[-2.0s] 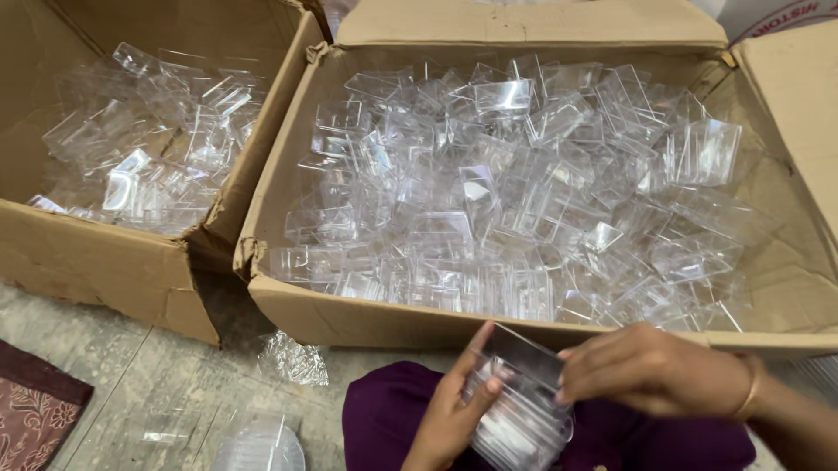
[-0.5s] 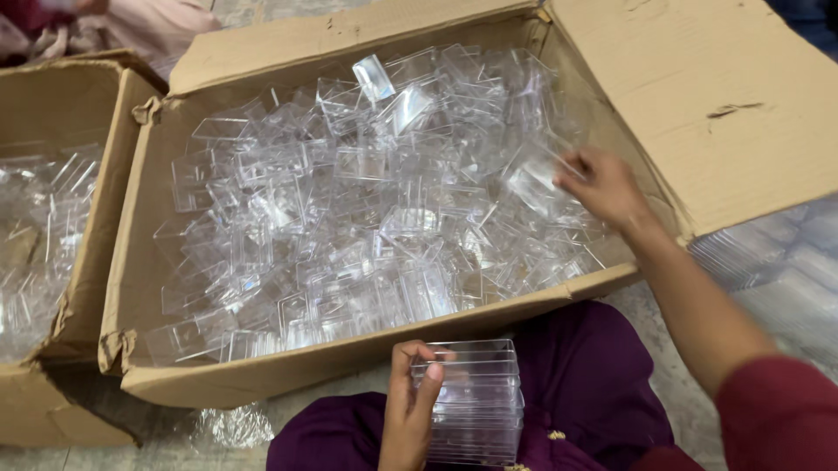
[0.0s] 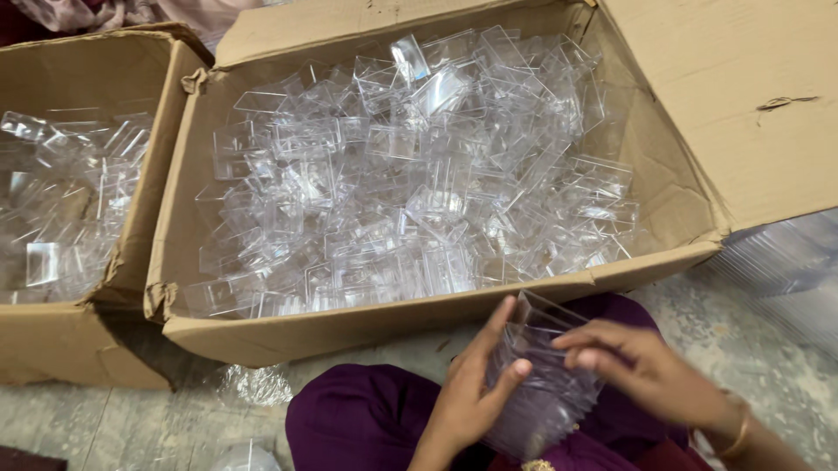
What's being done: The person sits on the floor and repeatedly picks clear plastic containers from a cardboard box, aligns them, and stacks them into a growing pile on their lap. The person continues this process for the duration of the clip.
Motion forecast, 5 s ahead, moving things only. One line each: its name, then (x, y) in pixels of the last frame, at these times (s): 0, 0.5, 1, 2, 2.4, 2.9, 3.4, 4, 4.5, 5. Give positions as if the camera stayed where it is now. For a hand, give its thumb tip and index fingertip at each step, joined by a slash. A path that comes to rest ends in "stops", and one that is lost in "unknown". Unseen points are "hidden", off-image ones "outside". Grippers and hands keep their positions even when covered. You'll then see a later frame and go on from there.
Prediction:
tall stack of clear plastic containers: (540, 390) (512, 385) (535, 366) (408, 374) (409, 403) (425, 399) (410, 407) (494, 455) (521, 418) (538, 300)
clear plastic container: (550, 330) (521, 316) (551, 337) hidden hidden hidden hidden hidden hidden hidden
clear plastic container: hidden hidden hidden hidden (531, 140) (487, 297) (486, 323) (500, 270) (551, 280) hidden
left hand: (527, 363)/(504, 299) (483, 358)/(464, 307) (506, 343)/(514, 312) (356, 356)/(381, 319) (338, 372)/(364, 332) (385, 311)/(420, 269) (377, 323)/(406, 288) (433, 368)/(487, 345) (414, 365)/(461, 314) (473, 309)/(456, 266)
right hand: (584, 359)/(564, 344) (552, 318)/(536, 312) (579, 347)/(565, 348) (458, 180)/(463, 148) (537, 125)/(540, 110) (488, 337)/(477, 230) (499, 347)/(479, 264) (530, 275)/(504, 229) (606, 306)/(605, 240) (560, 361)/(588, 298)

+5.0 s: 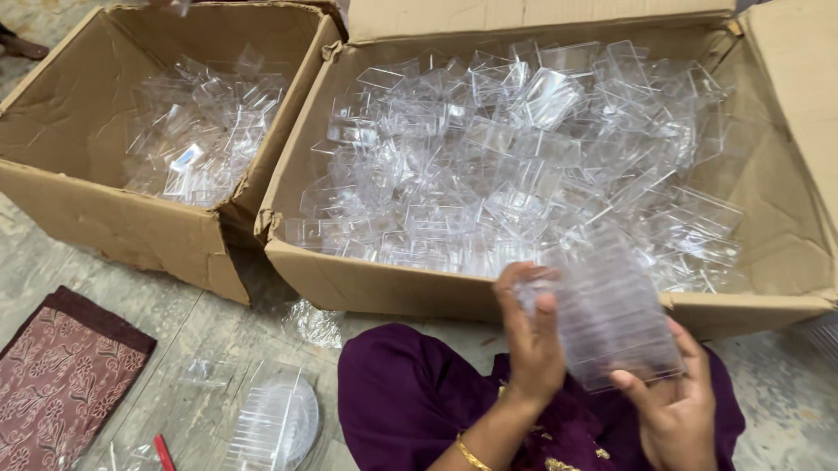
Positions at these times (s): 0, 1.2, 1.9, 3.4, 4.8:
tall stack of clear plastic containers: (609, 311) (662, 304) (813, 362) (592, 371) (490, 343)
left hand: (545, 296)/(534, 256) (562, 380)/(556, 339) (488, 191)/(497, 190) (527, 414)/(524, 313) (447, 334)/(444, 293)
right hand: (615, 382)/(660, 329) (628, 369)/(650, 330) (756, 403)/(786, 390) (594, 425)/(603, 367) (502, 139)/(495, 121)

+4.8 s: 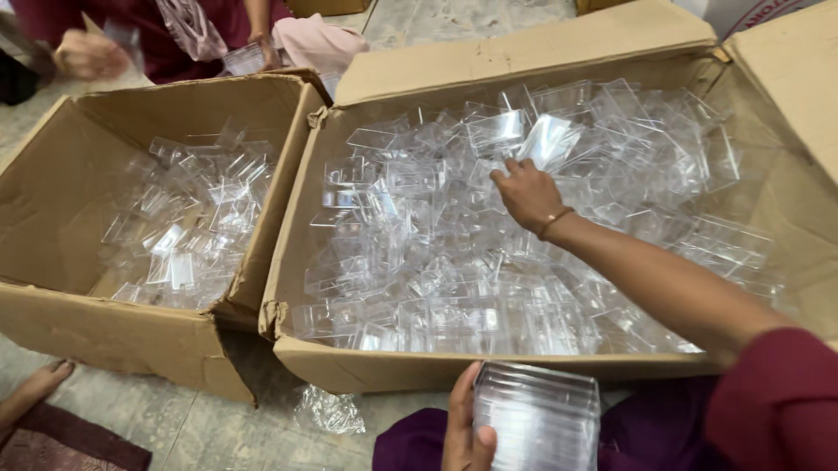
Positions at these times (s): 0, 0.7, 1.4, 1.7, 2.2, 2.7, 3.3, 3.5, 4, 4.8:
tall stack of clear plastic containers: (537, 421) (500, 412) (569, 437) (650, 452) (777, 351) (733, 406) (734, 383) (741, 387) (689, 366) (644, 361)
clear plastic container: hidden (473, 333) (580, 330) (695, 379) hidden hidden hidden hidden hidden hidden
left hand: (488, 420)/(473, 364) (461, 409)/(447, 357) (518, 382)/(511, 332) (624, 393)/(622, 330) (709, 404)/(653, 317) (676, 436)/(648, 341) (697, 421)/(651, 340) (719, 435)/(654, 349) (729, 452)/(646, 346) outside/(596, 377)
right hand: (503, 184)/(493, 167) (505, 344)/(493, 341) (674, 356)/(629, 326) (803, 426)/(765, 382) outside/(752, 401) outside/(755, 403) outside/(756, 398) (777, 469)/(756, 399) (773, 446)/(762, 346) (750, 380)/(736, 316)

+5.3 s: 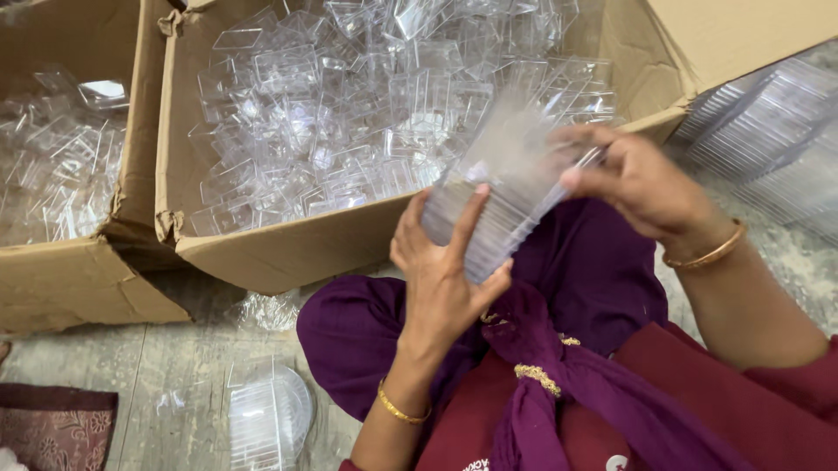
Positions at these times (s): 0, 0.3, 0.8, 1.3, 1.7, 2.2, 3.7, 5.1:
tall stack of clear plastic containers: (495, 203) (467, 234) (489, 217) (275, 291) (137, 419) (203, 359) (360, 184) (598, 182)
few nested clear plastic containers: hidden (550, 127) (527, 171) (517, 160) (428, 227) (375, 445) (406, 394) hidden
left hand: (509, 268)/(482, 192) (495, 279)/(451, 200) (510, 289)/(461, 211) (349, 311)/(209, 303) (306, 426)/outside (330, 372)/(132, 421) (421, 236)/(337, 165) (437, 364)/(427, 344)
right hand: (568, 180)/(551, 144) (599, 157)/(591, 114) (547, 213)/(541, 169) (551, 188)/(547, 153) (473, 242)/(465, 209) (420, 430)/(393, 384) (566, 126)/(561, 98) (614, 253)/(606, 190)

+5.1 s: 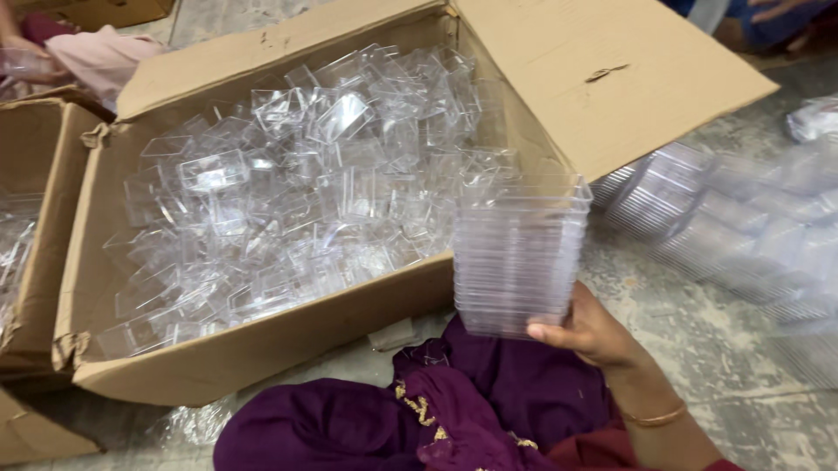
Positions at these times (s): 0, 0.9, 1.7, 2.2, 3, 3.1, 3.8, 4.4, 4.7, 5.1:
tall stack of clear plastic containers: (517, 262) (539, 316) (548, 378) (575, 348) (619, 317) (621, 316) (615, 310) (626, 322) (671, 308) (578, 290)
short stack of clear plastic containers: hidden hidden hidden hidden hidden hidden hidden hidden (532, 376) (365, 371)
clear plastic container: hidden hidden (596, 266) outside hidden hidden hidden hidden hidden hidden
left hand: (387, 461)/(377, 437) (517, 296)/(474, 231) (542, 338)/(503, 270) (544, 309)/(522, 267) (603, 359)/(559, 281) (607, 359)/(563, 282) (564, 378)/(555, 286) (596, 379)/(563, 272) (530, 360)/(509, 311) (327, 376)/(368, 333)
right hand: (539, 331)/(528, 267) (648, 281)/(600, 218) (662, 277)/(648, 241) (471, 405)/(452, 384) (610, 355)/(627, 309) (610, 355)/(625, 311) (636, 352)/(649, 314) (597, 370)/(592, 342) (690, 323)/(746, 315) (658, 269)/(681, 264)

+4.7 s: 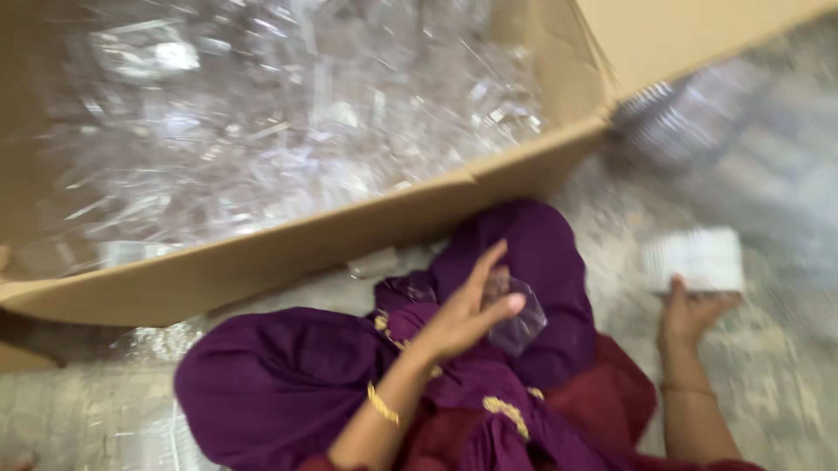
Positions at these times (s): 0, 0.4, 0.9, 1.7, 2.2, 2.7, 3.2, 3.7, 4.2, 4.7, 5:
tall stack of clear plastic containers: (694, 262) (631, 234) stops
short stack of clear plastic containers: (516, 317) (334, 310) (239, 169) (241, 166) (251, 169) (403, 261) (434, 279) (446, 285) (494, 239) (481, 256) (453, 329)
left hand: (517, 302)/(499, 247) (288, 316)/(338, 267) (256, 160)/(231, 126) (246, 152)/(239, 141) (271, 192)/(216, 123) (379, 242)/(371, 190) (418, 252)/(409, 204) (431, 260)/(411, 228) (206, 149)/(176, 131) (412, 358)/(392, 245) (439, 333)/(433, 259)
right hand: (681, 268)/(741, 264) (665, 211)/(692, 207) (365, 63)/(368, 68) (360, 13)/outside (362, 43)/(350, 38) (412, 208)/(397, 189) (446, 239)/(434, 225) (457, 254)/(449, 242) (554, 198)/(473, 193) (491, 294)/(475, 218) (452, 330)/(439, 262)

